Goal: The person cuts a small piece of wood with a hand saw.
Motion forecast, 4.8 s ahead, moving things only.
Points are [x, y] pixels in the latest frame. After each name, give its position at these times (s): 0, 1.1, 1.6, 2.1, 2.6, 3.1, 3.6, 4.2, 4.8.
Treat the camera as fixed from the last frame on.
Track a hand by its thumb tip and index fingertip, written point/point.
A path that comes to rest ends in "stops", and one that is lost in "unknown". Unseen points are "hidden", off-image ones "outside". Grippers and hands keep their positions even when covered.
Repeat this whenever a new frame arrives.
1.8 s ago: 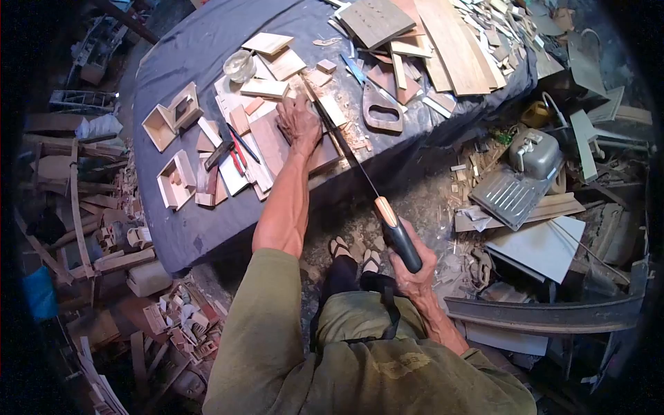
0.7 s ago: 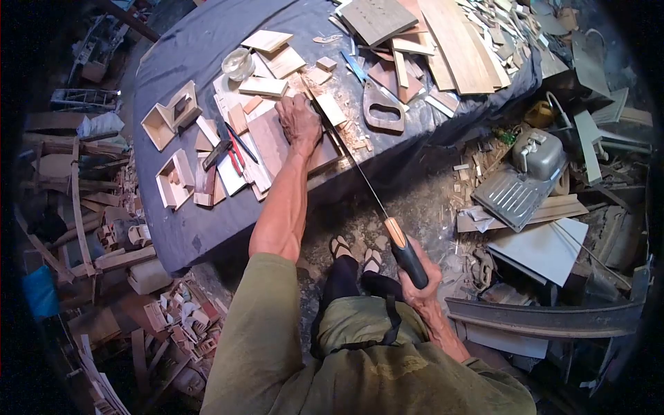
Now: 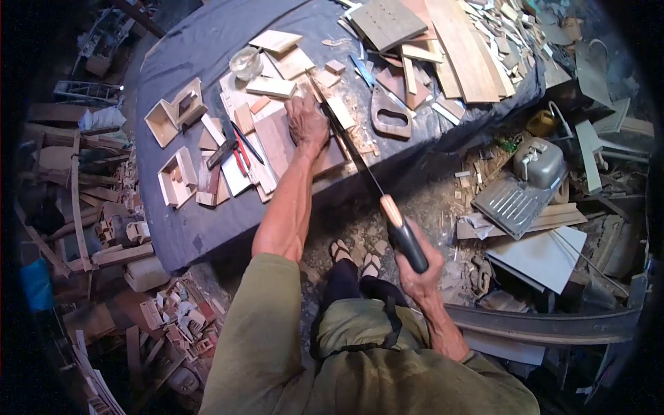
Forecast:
hand saw with orange and black handle: [372, 178] [381, 195] [374, 182] [375, 178] [380, 187] [376, 188] [371, 179] [376, 183] [377, 192]
right hand: [401, 253]/[409, 218] [413, 272]/[419, 240] [406, 264]/[411, 230] [407, 257]/[412, 222] [408, 256]/[414, 223] [406, 263]/[412, 233] [400, 250]/[406, 220] [406, 261]/[412, 229] [408, 272]/[416, 239]

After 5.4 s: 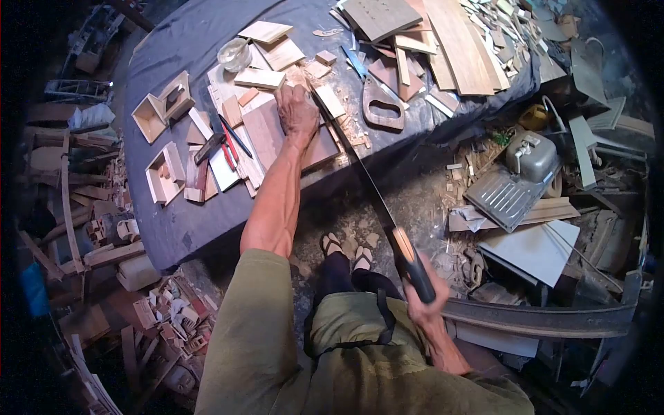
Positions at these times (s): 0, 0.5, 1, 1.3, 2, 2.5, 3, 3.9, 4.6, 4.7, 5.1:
hand saw with orange and black handle: [378, 199] [370, 184] [360, 159] [379, 200] [363, 166] [368, 176] [367, 172] [366, 178] [362, 161] [364, 173] [383, 189]
right hand: [409, 277]/[418, 247] [404, 264]/[413, 232] [391, 243]/[397, 209] [411, 276]/[418, 246] [392, 246]/[403, 205] [397, 254]/[407, 219] [396, 251]/[405, 215] [395, 256]/[404, 221] [388, 235]/[395, 200] [390, 249]/[400, 215] [412, 276]/[423, 240]

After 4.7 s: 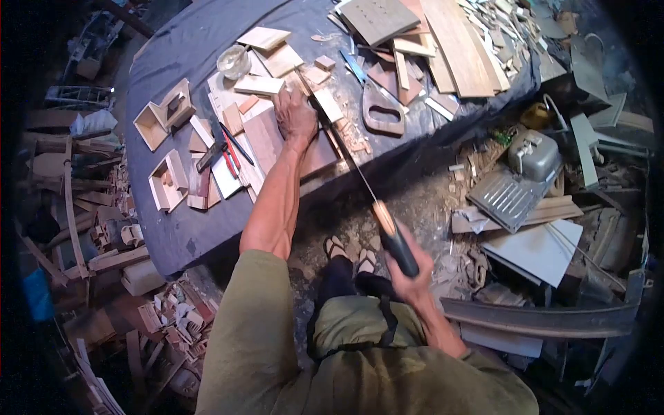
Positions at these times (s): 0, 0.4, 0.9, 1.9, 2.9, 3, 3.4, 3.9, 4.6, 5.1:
hand saw with orange and black handle: [363, 181] [382, 196] [376, 200] [367, 200] [365, 179] [365, 177] [364, 173] [399, 139] [398, 129] [401, 143]
left hand: [305, 98]/[303, 93] [303, 100]/[301, 96] [304, 87]/[303, 103] [297, 98]/[292, 107] [290, 75]/[288, 77] [290, 76]/[288, 78] [290, 73]/[286, 77] [345, 128]/[349, 135] [396, 216]/[385, 187] [350, 144]/[336, 127]
right hand: [391, 254]/[400, 221] [412, 282]/[422, 246] [411, 287]/[415, 262] [405, 290]/[409, 264] [407, 278]/[414, 266] [412, 276]/[416, 266] [410, 271]/[414, 263] [433, 246]/[448, 224] [438, 216]/[442, 239] [436, 233]/[430, 215]

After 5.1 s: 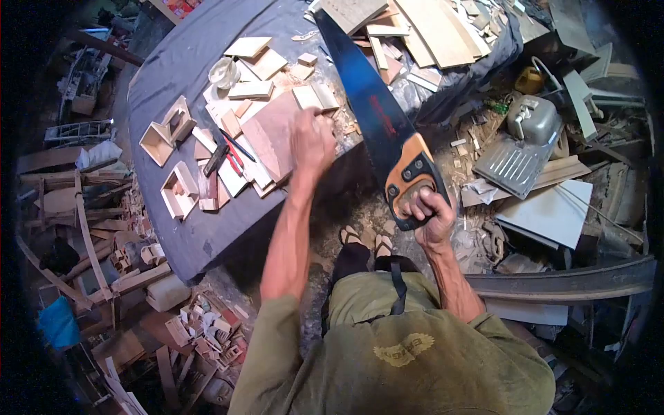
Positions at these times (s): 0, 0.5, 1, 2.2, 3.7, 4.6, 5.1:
hand saw with orange and black handle: [379, 114] [373, 130] [366, 148] [367, 167] [361, 167] [363, 173] [351, 156]
left hand: [336, 125]/[321, 112] [312, 118]/[300, 96] [308, 122]/[293, 98] [308, 121]/[294, 99] [291, 100]/[291, 95] stops
right hand: [427, 193]/[419, 177] [423, 212]/[421, 183] [408, 221]/[413, 188] [408, 237]/[414, 206] [397, 237]/[404, 205] [403, 243]/[405, 212] [389, 228]/[392, 194]

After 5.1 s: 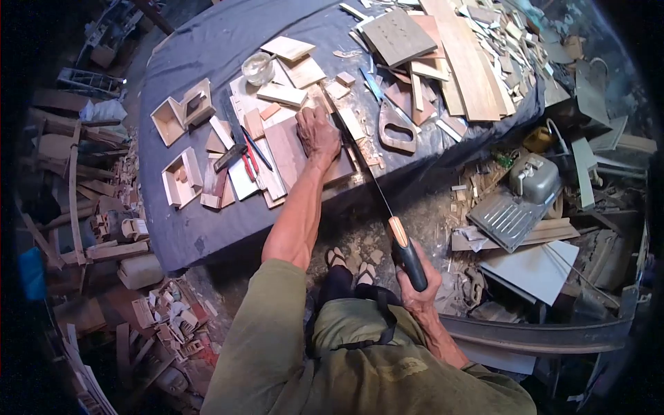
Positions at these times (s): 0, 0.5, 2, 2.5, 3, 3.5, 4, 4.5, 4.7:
hand saw with orange and black handle: [379, 193] [381, 193] [387, 210] [382, 191] [381, 189] [392, 220] [389, 210] [381, 186] [388, 205]
left hand: [325, 116]/[325, 113] [328, 114]/[325, 109] [328, 115]/[325, 104] [327, 113]/[326, 108] [327, 113]/[323, 101] [325, 115]/[323, 106] [325, 119]/[323, 106] [326, 111]/[324, 99] [325, 113]/[324, 100]
right hand: [401, 269]/[411, 239] [401, 264]/[412, 233] [412, 284]/[423, 256] [403, 261]/[412, 229] [400, 259]/[412, 228] [414, 294]/[426, 265] [415, 285]/[423, 257] [406, 260]/[414, 228] [410, 277]/[421, 249]

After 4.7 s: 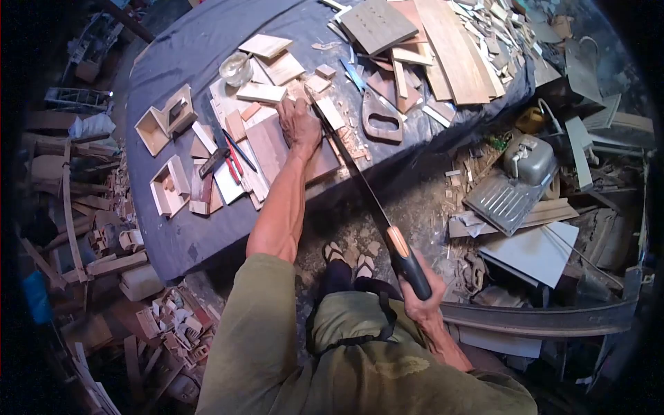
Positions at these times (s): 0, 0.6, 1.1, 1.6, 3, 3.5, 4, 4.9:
hand saw with orange and black handle: [373, 199] [363, 182] [377, 203] [365, 180] [373, 200] [371, 194] [365, 188] [375, 210]
right hand: [403, 273]/[411, 243] [391, 254]/[397, 222] [405, 278]/[413, 251] [394, 249]/[401, 217] [403, 275]/[410, 243] [402, 269]/[408, 237] [400, 260]/[406, 229] [404, 277]/[408, 250]

